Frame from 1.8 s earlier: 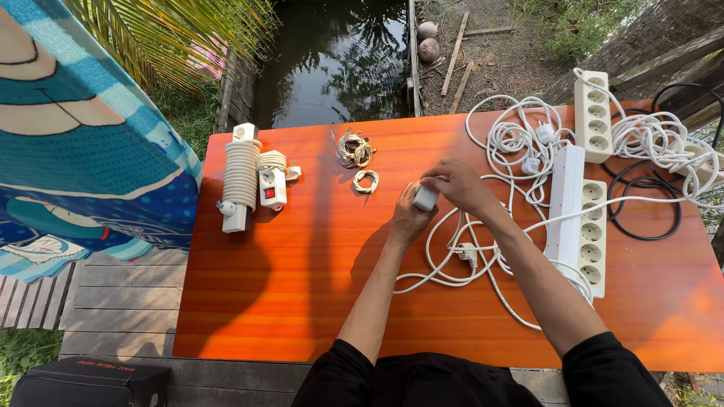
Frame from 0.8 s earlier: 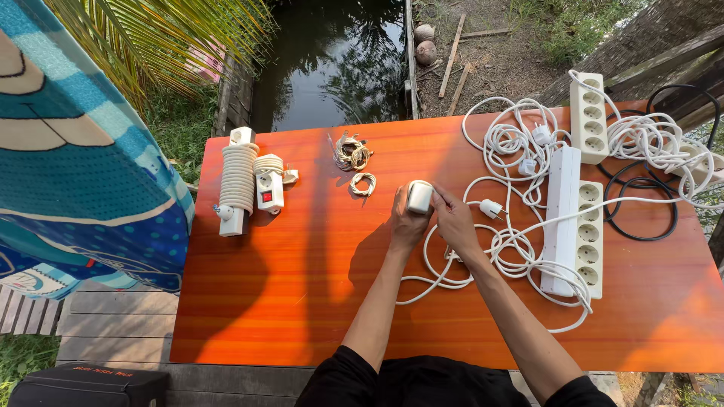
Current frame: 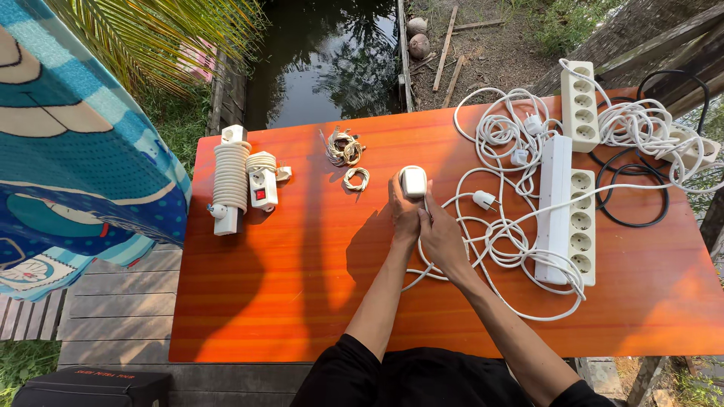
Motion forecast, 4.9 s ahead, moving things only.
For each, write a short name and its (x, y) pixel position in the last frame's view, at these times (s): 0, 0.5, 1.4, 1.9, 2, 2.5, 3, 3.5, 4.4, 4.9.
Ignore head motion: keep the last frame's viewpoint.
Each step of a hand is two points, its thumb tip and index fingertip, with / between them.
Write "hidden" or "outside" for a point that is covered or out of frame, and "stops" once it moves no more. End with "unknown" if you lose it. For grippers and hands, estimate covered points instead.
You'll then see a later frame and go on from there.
small white power strip with red switch and cord: (414, 183) (417, 184) (428, 193) (413, 179) (404, 174) (407, 179) (410, 176) (389, 172) (357, 173) (337, 169)
left hand: (427, 187)/(410, 171) (436, 183)/(409, 170) (447, 198)/(433, 177) (433, 193)/(407, 166) (426, 184)/(406, 165) (422, 186)/(405, 168) (427, 188)/(409, 165) (404, 172)/(394, 166) (352, 162)/(349, 153) (318, 156)/(323, 155)
right hand: (421, 211)/(429, 183) (420, 224)/(421, 222) (419, 187)/(423, 183) (460, 206)/(459, 173) (471, 208)/(468, 180) (510, 185)/(508, 174) (430, 213)/(438, 206) (502, 200)/(501, 194) (490, 194)/(497, 189) (423, 217)/(419, 223)

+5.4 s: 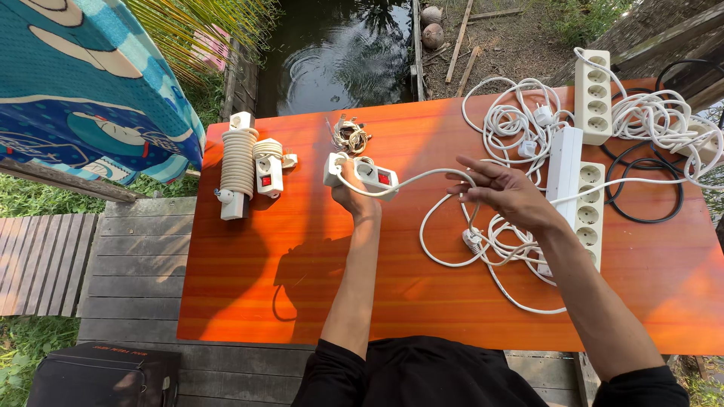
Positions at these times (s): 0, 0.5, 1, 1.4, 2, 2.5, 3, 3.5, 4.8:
small white power strip with red switch and cord: (361, 175) (372, 169) (414, 177) (421, 180) (415, 181) (401, 184) (399, 183) (412, 197) (442, 202)
left hand: (346, 163)/(351, 162) (393, 167)/(384, 164) (434, 189)/(411, 159) (434, 189)/(415, 160) (434, 195)/(415, 162) (420, 188)/(413, 158) (428, 190)/(423, 169) (436, 198)/(426, 162) (450, 213)/(436, 169)
right hand: (472, 188)/(459, 160) (447, 194)/(447, 148) (433, 180)/(435, 163) (418, 202)/(423, 170) (419, 200)/(424, 173) (431, 213)/(435, 207) (441, 199)/(427, 194) (439, 201)/(437, 173) (453, 174)/(447, 179)

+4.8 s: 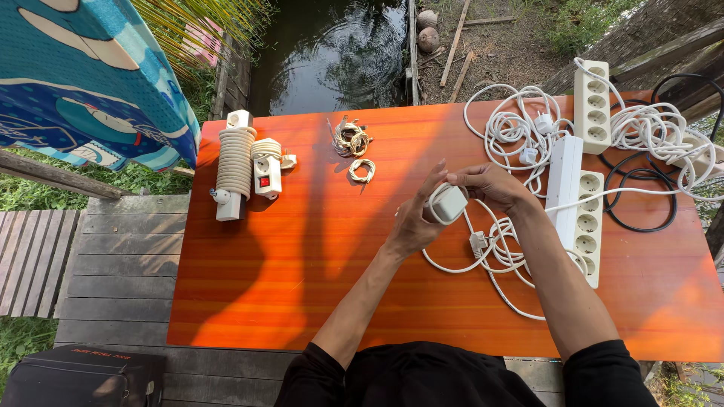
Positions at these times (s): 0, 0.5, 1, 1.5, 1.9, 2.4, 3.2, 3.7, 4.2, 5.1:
small white power strip with red switch and cord: (445, 205) (443, 198) (421, 185) (417, 190) (424, 191) (418, 197) (415, 197) (417, 195) (417, 196) (397, 188)
left hand: (452, 216)/(442, 172) (451, 208)/(444, 171) (436, 189)/(414, 160) (435, 197)/(403, 171) (439, 212)/(413, 168) (401, 178)/(407, 171) (399, 180)/(397, 174) (402, 179)/(406, 180) (438, 224)/(410, 177) (415, 201)/(391, 174)
right hand: (455, 177)/(448, 182) (458, 174)/(451, 176) (449, 177)/(435, 176) (414, 206)/(432, 178) (427, 204)/(437, 177) (422, 214)/(428, 182) (422, 213)/(429, 180) (426, 211)/(430, 180) (422, 212)/(427, 183) (405, 203)/(411, 175)

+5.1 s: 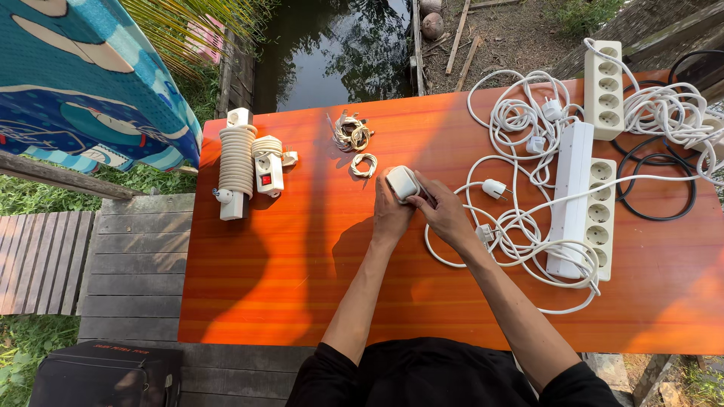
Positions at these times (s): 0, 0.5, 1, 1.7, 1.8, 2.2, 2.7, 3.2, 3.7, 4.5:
small white power strip with red switch and cord: (402, 184) (399, 182) (408, 188) (411, 192) (417, 199) (425, 213) (427, 214) (432, 208) (431, 205) (412, 186)
left hand: (421, 196)/(395, 170) (420, 191)/(391, 169) (412, 208)/(414, 164) (417, 228)/(411, 156) (424, 228)/(413, 155) (412, 212)/(416, 176) (421, 218)/(423, 183) (421, 220)/(429, 180) (425, 211)/(433, 176) (429, 197)/(417, 164)
right hand: (410, 199)/(416, 170) (410, 192)/(409, 173) (417, 193)/(415, 173) (435, 180)/(425, 174) (440, 177)/(428, 173) (447, 184)/(435, 188) (449, 188)/(437, 189) (443, 178)/(432, 183) (439, 173)/(429, 181) (430, 179)/(423, 173)

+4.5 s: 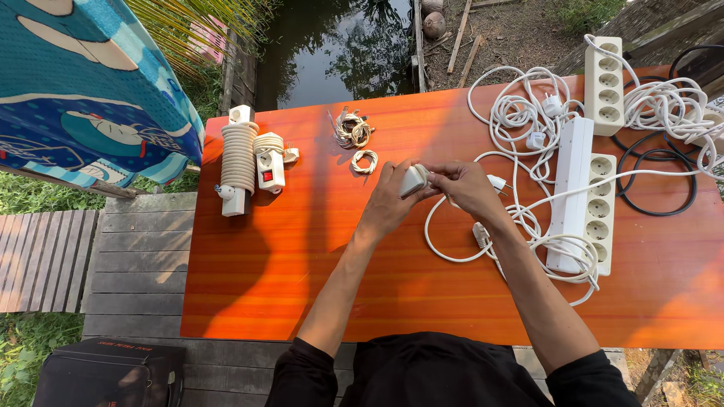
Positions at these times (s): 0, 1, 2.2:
small white power strip with red switch and cord: (413, 182) (425, 174) (422, 168)
left hand: (430, 192)/(418, 160) (395, 161)/(402, 168) (408, 188)/(412, 163)
right hand: (430, 174)/(423, 169) (411, 197)/(412, 170) (420, 205)/(416, 185)

